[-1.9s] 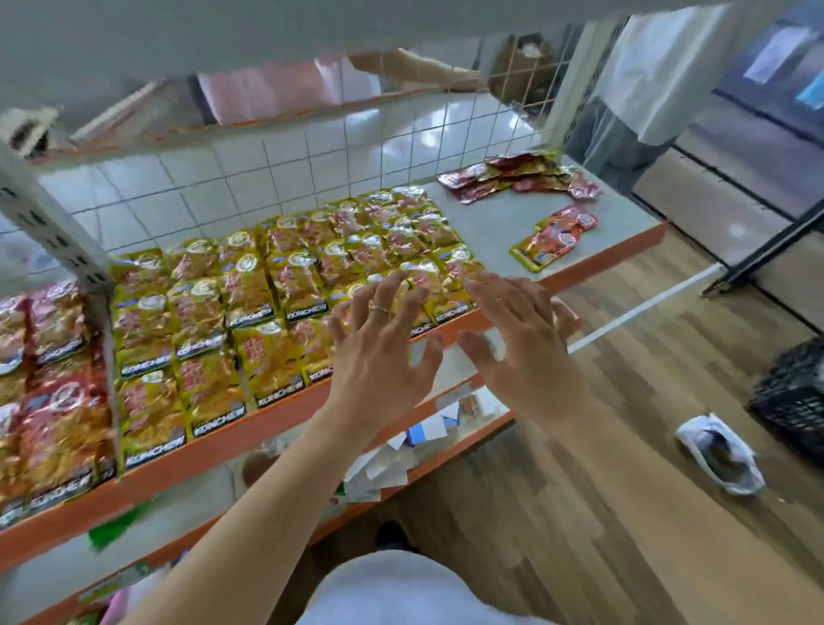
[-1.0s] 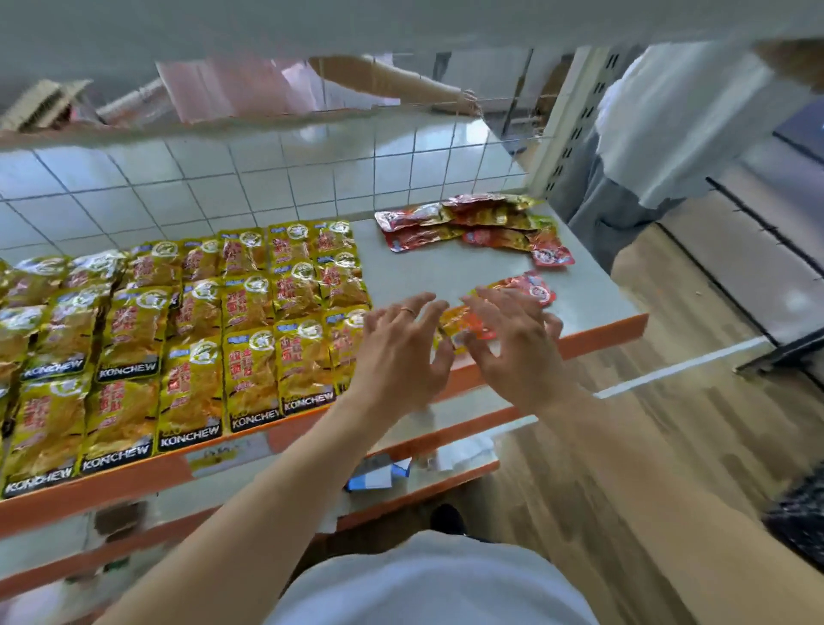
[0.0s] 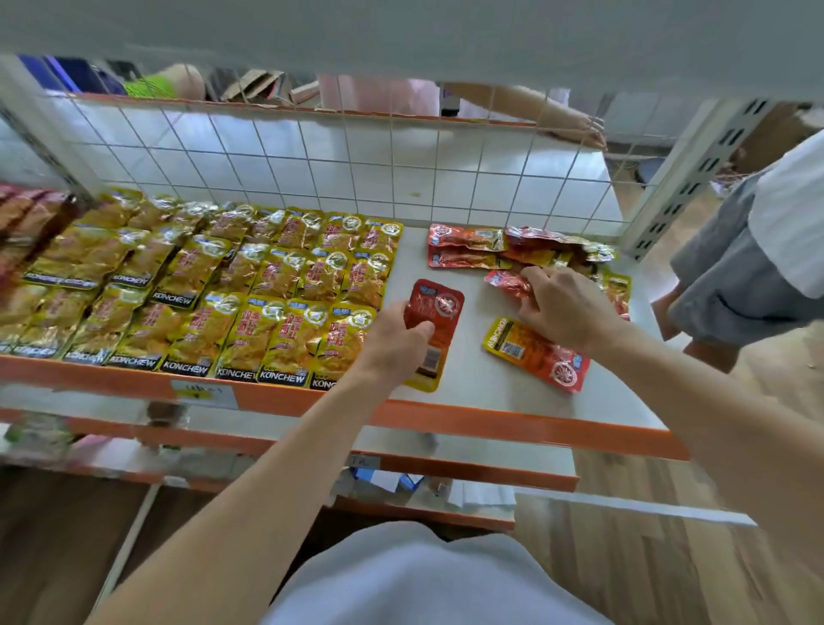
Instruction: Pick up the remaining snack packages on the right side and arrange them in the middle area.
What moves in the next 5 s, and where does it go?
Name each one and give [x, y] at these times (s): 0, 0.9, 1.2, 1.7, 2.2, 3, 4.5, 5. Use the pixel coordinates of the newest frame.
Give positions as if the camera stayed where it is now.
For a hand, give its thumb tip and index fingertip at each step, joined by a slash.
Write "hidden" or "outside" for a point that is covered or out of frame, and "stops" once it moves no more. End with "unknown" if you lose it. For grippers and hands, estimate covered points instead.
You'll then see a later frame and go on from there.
red Konchew snack packet: [431, 332] [182, 386] outside outside outside outside outside outside
red Konchew snack packet: [518, 286] [273, 353] [57, 398] outside outside outside outside outside
left hand: [426, 323]/[429, 317] [149, 352]/[177, 361] outside outside outside outside outside outside
right hand: [526, 294]/[528, 280] [268, 353]/[265, 340] [50, 398]/[38, 389] outside outside outside outside outside

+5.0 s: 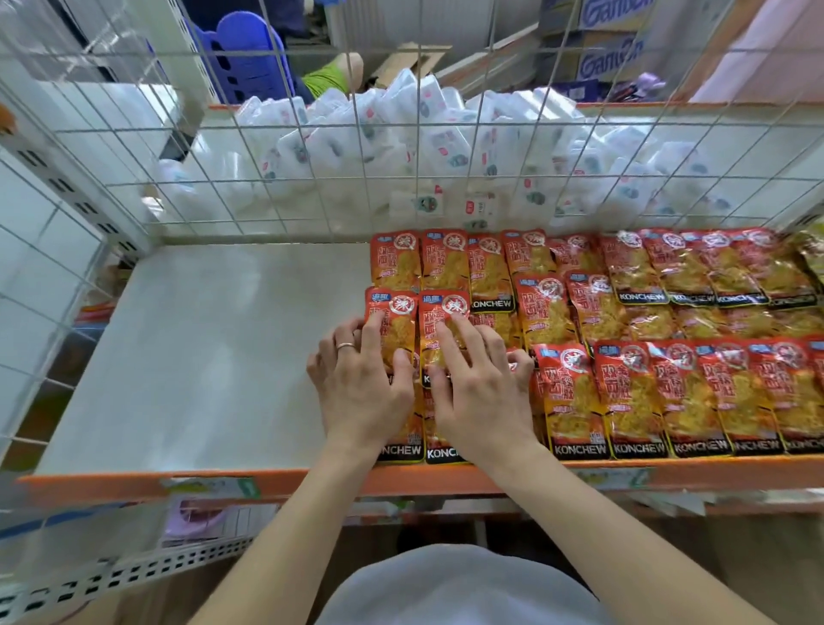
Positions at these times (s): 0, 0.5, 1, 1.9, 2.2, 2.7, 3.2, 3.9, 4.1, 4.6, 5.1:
red Konchew snack packet: [393, 330] [393, 331] [394, 324] [398, 323] [399, 322] [409, 336] [409, 336] hidden hidden hidden hidden
left hand: [397, 349]/[374, 314] [394, 359]/[376, 320] [404, 350]/[386, 310] [408, 349]/[389, 306] [409, 346]/[387, 307] [660, 437]/[603, 365] outside outside outside outside outside
right hand: [437, 368]/[444, 329] [444, 372]/[441, 339] [441, 368]/[439, 331] [447, 372]/[440, 332] [446, 373]/[441, 334] [717, 436]/[695, 369] outside outside outside outside outside

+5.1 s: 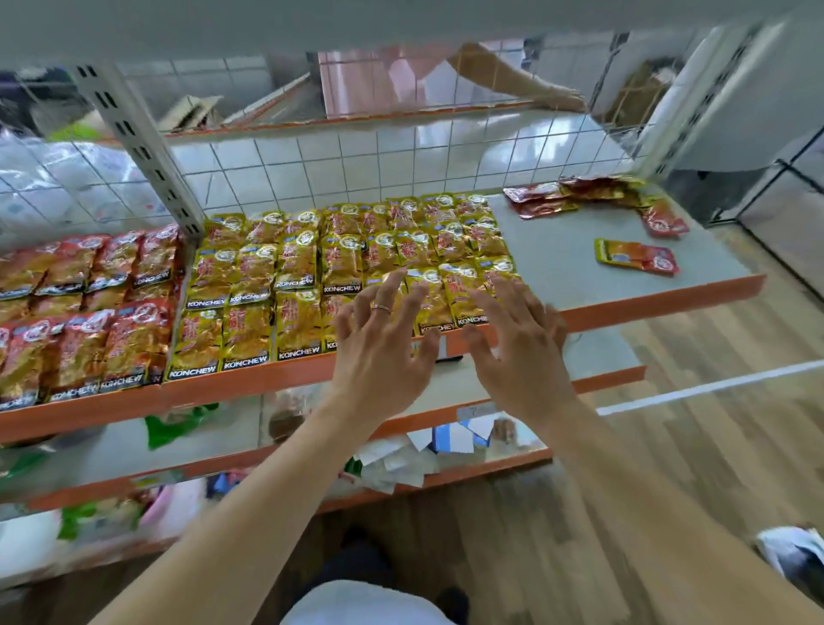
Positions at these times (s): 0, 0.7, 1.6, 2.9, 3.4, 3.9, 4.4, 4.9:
red Konchew snack packet: [636, 256] [636, 256] [642, 260] [563, 251] [487, 308] [315, 441] outside outside
red Konchew snack packet: hidden hidden hidden [625, 201] [538, 271] [382, 372] [148, 548] [37, 595]
left hand: [433, 329]/[420, 290] [532, 284]/[524, 254] [642, 261]/[645, 229] [561, 248]/[563, 236] [495, 301]/[486, 293] [314, 443]/[303, 438] outside outside
right hand: [468, 323]/[471, 292] [560, 272]/[567, 247] [660, 241]/[650, 223] [651, 198]/[648, 193] [556, 274]/[537, 260] [395, 373]/[395, 362] [174, 546]/[171, 532] [61, 583]/[64, 571]

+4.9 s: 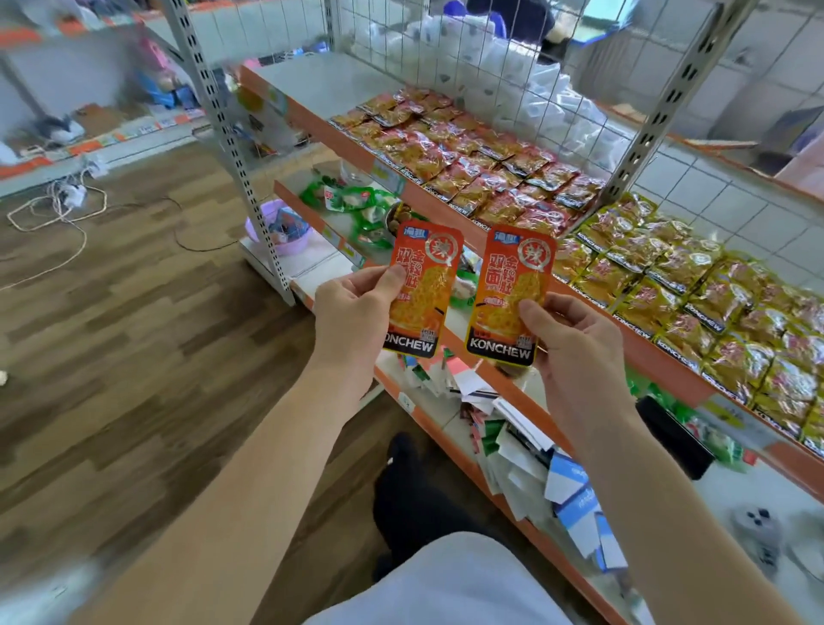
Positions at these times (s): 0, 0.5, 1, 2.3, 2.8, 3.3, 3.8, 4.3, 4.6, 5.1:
red Konchew snack packet: [421, 289] [362, 200] [343, 124] [352, 99] [352, 113] stops
red Konchew snack packet: [510, 295] [417, 202] [394, 123] [373, 111] [372, 124] stops
left hand: [402, 263]/[410, 270] [349, 178]/[355, 180] [333, 119]/[338, 110] [350, 94]/[360, 86] [345, 104]/[356, 107] [348, 115]/[363, 105] [349, 124]/[364, 118] stops
right hand: [521, 301]/[529, 297] [427, 210]/[435, 217] [404, 131]/[411, 130] [378, 117]/[384, 109] [376, 129]/[384, 127] [357, 127]/[378, 119] [351, 126]/[376, 123] stops

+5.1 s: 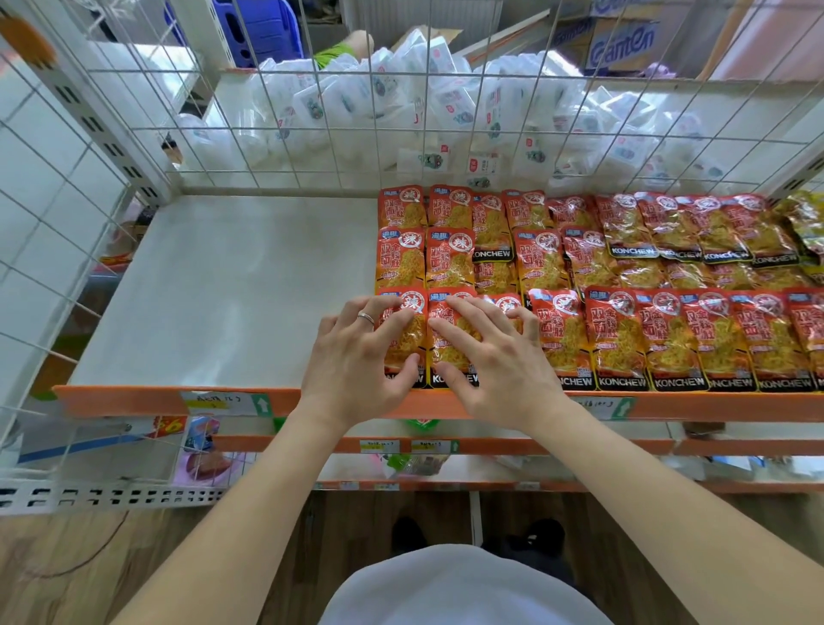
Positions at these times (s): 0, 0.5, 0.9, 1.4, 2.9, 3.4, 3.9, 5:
left hand: [417, 355]/[406, 313] [417, 356]/[407, 314] [412, 344]/[398, 305] [617, 364]/[586, 302] outside outside outside outside
right hand: [438, 363]/[436, 323] [439, 364]/[437, 324] [440, 355]/[444, 308] [676, 378]/[665, 314] outside outside outside outside

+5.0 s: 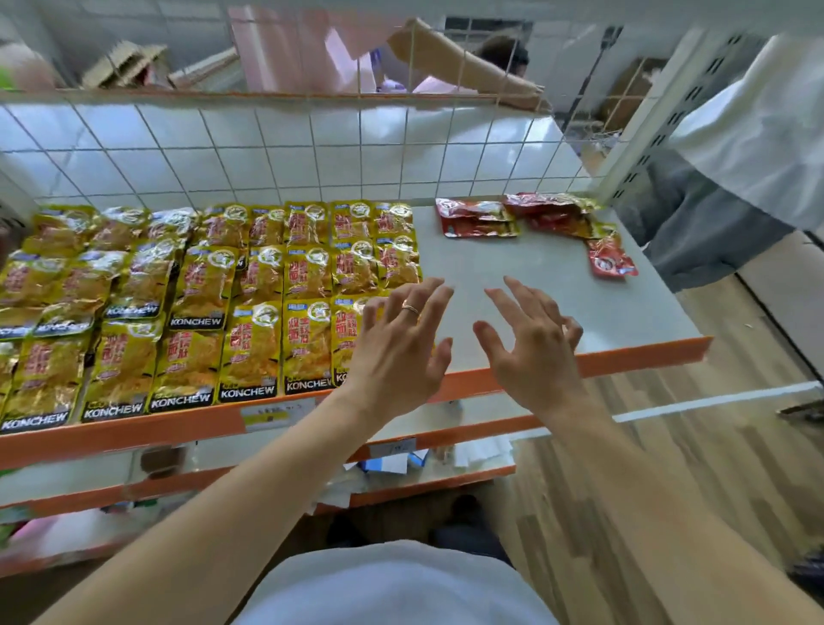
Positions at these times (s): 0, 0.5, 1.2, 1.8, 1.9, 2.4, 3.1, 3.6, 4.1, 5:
red Konchew snack packet: [480, 228] [480, 228] [483, 229] [508, 249] [509, 257] [507, 253] [426, 358] [173, 587] outside outside
red Konchew snack packet: [608, 253] [608, 253] [599, 255] [570, 278] [570, 277] [560, 280] [503, 317] [296, 508] outside outside
left hand: [447, 340]/[442, 290] [520, 306]/[509, 260] [524, 261]/[498, 221] [526, 261]/[513, 246] [526, 263]/[509, 254] [516, 263]/[510, 258] [399, 366]/[418, 353] outside outside outside
right hand: [478, 321]/[485, 286] [554, 281]/[552, 252] [580, 274]/[578, 253] [582, 276]/[566, 258] [591, 278]/[569, 257] [562, 294]/[560, 266] [506, 290]/[493, 299] [293, 500]/[276, 482] outside outside

